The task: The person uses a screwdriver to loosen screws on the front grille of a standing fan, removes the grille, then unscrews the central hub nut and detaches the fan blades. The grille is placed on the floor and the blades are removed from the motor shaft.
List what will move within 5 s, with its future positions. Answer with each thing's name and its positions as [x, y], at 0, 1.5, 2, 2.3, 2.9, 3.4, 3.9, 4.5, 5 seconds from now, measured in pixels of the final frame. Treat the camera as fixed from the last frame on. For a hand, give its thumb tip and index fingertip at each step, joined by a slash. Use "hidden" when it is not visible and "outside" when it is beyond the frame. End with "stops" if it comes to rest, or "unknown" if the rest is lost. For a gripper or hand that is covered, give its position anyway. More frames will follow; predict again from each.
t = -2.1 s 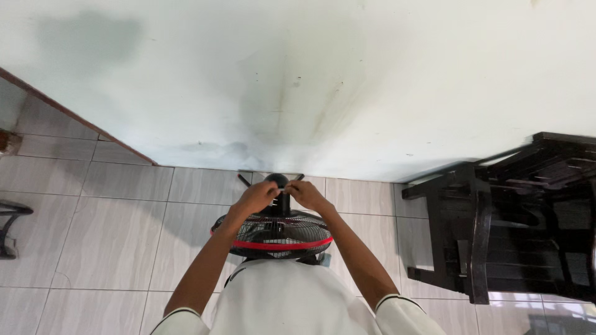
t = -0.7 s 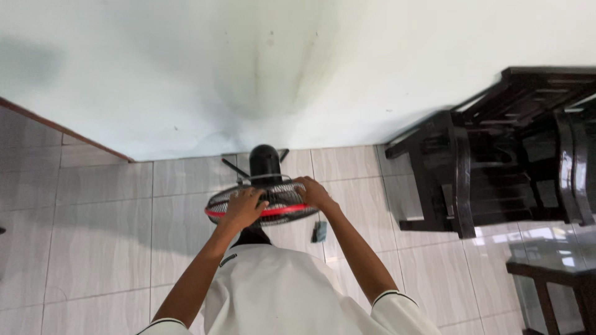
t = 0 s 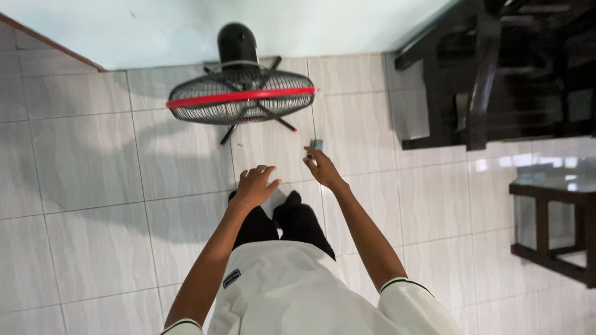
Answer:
black-handled screwdriver: [310, 156] [309, 156] [319, 152] [345, 152] [352, 136] [348, 130] [345, 128] [333, 128] [325, 126]
black standing fan with red-rimmed grille: [241, 95] [241, 95] [241, 95] [241, 95] [241, 95] [243, 113] [245, 98] stops
left hand: [278, 181]/[273, 168] [278, 152]/[278, 151] [283, 152]/[287, 148] [318, 151]/[326, 143] [333, 140]/[341, 137] [304, 152]/[306, 144] [312, 141]/[315, 126] [305, 142]/[315, 125] [305, 144]/[313, 127]
right hand: [305, 159]/[306, 148] [309, 160]/[313, 157] [321, 154]/[322, 152] [344, 156]/[348, 151] [350, 140]/[355, 134] [345, 133]/[350, 127] [344, 133]/[349, 127] [338, 139]/[337, 132] [323, 130]/[328, 127]

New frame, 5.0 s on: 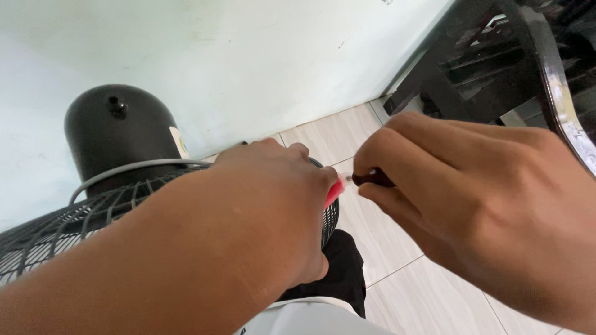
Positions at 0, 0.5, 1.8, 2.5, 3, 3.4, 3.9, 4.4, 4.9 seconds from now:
black-handled screwdriver: [365, 178] [371, 196] hidden [346, 187] [345, 192] [347, 189] [344, 200] [347, 208] [335, 204]
black standing fan with red-rimmed grille: [135, 186] [128, 219] [126, 189] [125, 182] [131, 176] [125, 165] [125, 162] [125, 163] [122, 177]
left hand: [307, 276]/[312, 196] [308, 294]/[309, 210] [296, 270]/[271, 219] [290, 265]/[274, 224] [305, 259]/[298, 208] [304, 257]/[288, 201] [296, 254]/[286, 206] [298, 259]/[294, 202] [298, 267]/[287, 223]
right hand: [364, 200]/[384, 180] [376, 223]/[415, 211] [404, 224]/[377, 172] [363, 227]/[422, 193] [350, 202]/[375, 185] [337, 200]/[381, 180] [338, 214]/[358, 178] [333, 222]/[326, 190] [336, 218]/[358, 191]

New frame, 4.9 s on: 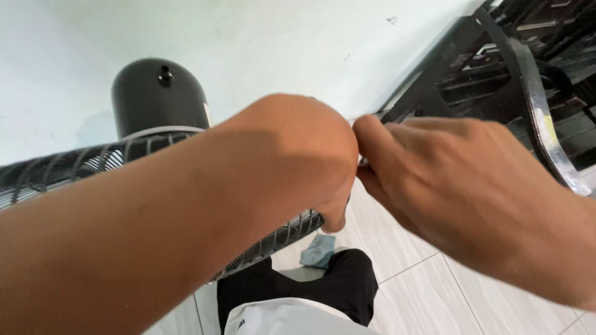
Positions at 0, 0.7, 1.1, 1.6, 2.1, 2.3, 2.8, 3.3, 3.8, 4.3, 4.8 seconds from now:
black-handled screwdriver: [363, 164] [381, 171] [408, 212] [434, 179] [394, 175] [388, 160] [397, 167] [407, 175] hidden hidden hidden
black standing fan with red-rimmed grille: [154, 144] [158, 214] [145, 259] [145, 254] [164, 224] [167, 217] [174, 218] [177, 212] [171, 211] [168, 215] [169, 217]
left hand: [323, 220]/[313, 186] [344, 192]/[300, 140] [357, 199]/[309, 168] [354, 196]/[317, 169] [352, 178]/[311, 159] [351, 173]/[309, 158] [355, 177]/[310, 152] [357, 172]/[309, 152] [345, 168]/[307, 163] [356, 176]/[306, 161] [349, 172]/[299, 170]
right hand: [363, 176]/[383, 154] [373, 177]/[407, 161] [401, 218]/[423, 202] [415, 188]/[460, 172] [390, 195]/[391, 159] [386, 182]/[415, 157] [396, 190]/[412, 157] [410, 188]/[410, 158] [430, 191]/[397, 157] [406, 177]/[414, 157] [404, 193]/[380, 178]

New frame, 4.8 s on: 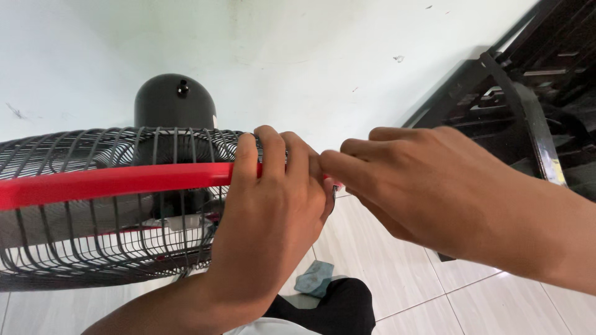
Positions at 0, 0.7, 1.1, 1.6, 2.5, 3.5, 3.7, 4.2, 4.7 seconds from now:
black-handled screwdriver: hidden [347, 180] hidden hidden hidden hidden [347, 173] [362, 148] [413, 151]
black standing fan with red-rimmed grille: [158, 195] [157, 194] [159, 195] [156, 198] [161, 198] [175, 193] [175, 193] [175, 193] [196, 185]
left hand: [316, 172]/[273, 168] [309, 175]/[275, 159] [310, 174]/[279, 156] [314, 174]/[278, 155] [313, 174]/[279, 158] [349, 278]/[352, 263] [341, 200]/[346, 180] [336, 169]/[338, 162] [336, 179]/[341, 173]
right hand: [358, 190]/[338, 175] [370, 190]/[367, 174] [362, 186]/[368, 170] [369, 201]/[378, 168] [381, 199]/[370, 155] [390, 194]/[364, 167] [370, 189]/[360, 160] [372, 160]/[387, 136] [427, 156]/[433, 141]

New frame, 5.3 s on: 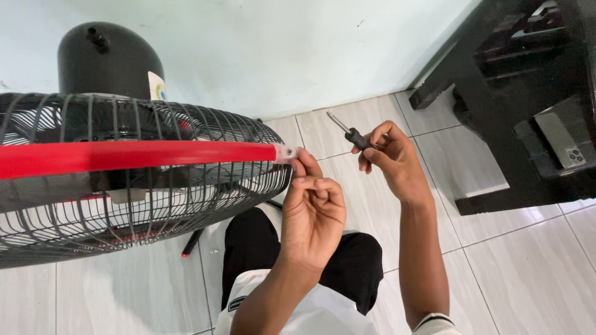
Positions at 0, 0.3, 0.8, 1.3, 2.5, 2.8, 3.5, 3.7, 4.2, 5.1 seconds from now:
black-handled screwdriver: [358, 140] [376, 138] [365, 104] [363, 121] [267, 144] [274, 141] [240, 198] [248, 192] [257, 193] [202, 217]
black standing fan with red-rimmed grille: [126, 167] [119, 168] [76, 167] [68, 159] [75, 154] [64, 164] [46, 157] [34, 164] outside outside
left hand: [295, 174]/[297, 163] [295, 165]/[299, 159] [298, 180]/[315, 161] [196, 168]/[207, 131] [194, 168]/[182, 147] [200, 172]/[185, 143] [215, 180]/[207, 150] [215, 177]/[197, 137] [233, 198]/[204, 147] [239, 189]/[200, 168]
right hand: [367, 150]/[374, 144] [384, 143]/[387, 126] [381, 119]/[380, 85] [376, 134]/[377, 103] [307, 156]/[289, 114] [274, 172]/[297, 120] [260, 204]/[234, 170] [273, 200]/[286, 163] [279, 199]/[322, 157] [173, 215]/[188, 188]

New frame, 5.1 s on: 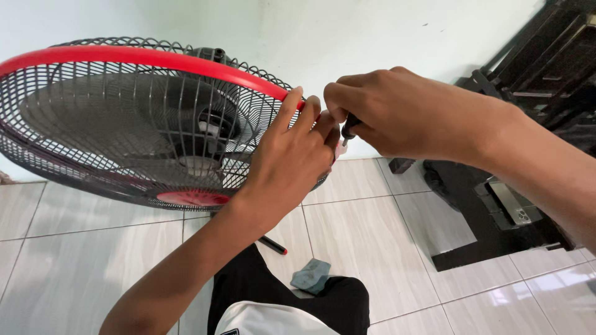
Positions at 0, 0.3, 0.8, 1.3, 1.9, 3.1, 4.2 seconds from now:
black standing fan with red-rimmed grille: [168, 126] [173, 115] [178, 113] [180, 112] [183, 111] [184, 114] [188, 113]
left hand: [335, 142]/[312, 132] [323, 138]/[320, 124] [309, 139]/[312, 127] [305, 141]/[312, 122] [306, 136]/[313, 122] [305, 137]/[312, 123] [299, 151]/[315, 126]
right hand: [341, 123]/[343, 116] [352, 125]/[378, 108] [341, 133]/[339, 106] [346, 130]/[336, 100] [359, 124]/[361, 100] [356, 130]/[369, 115] [350, 126]/[346, 113]

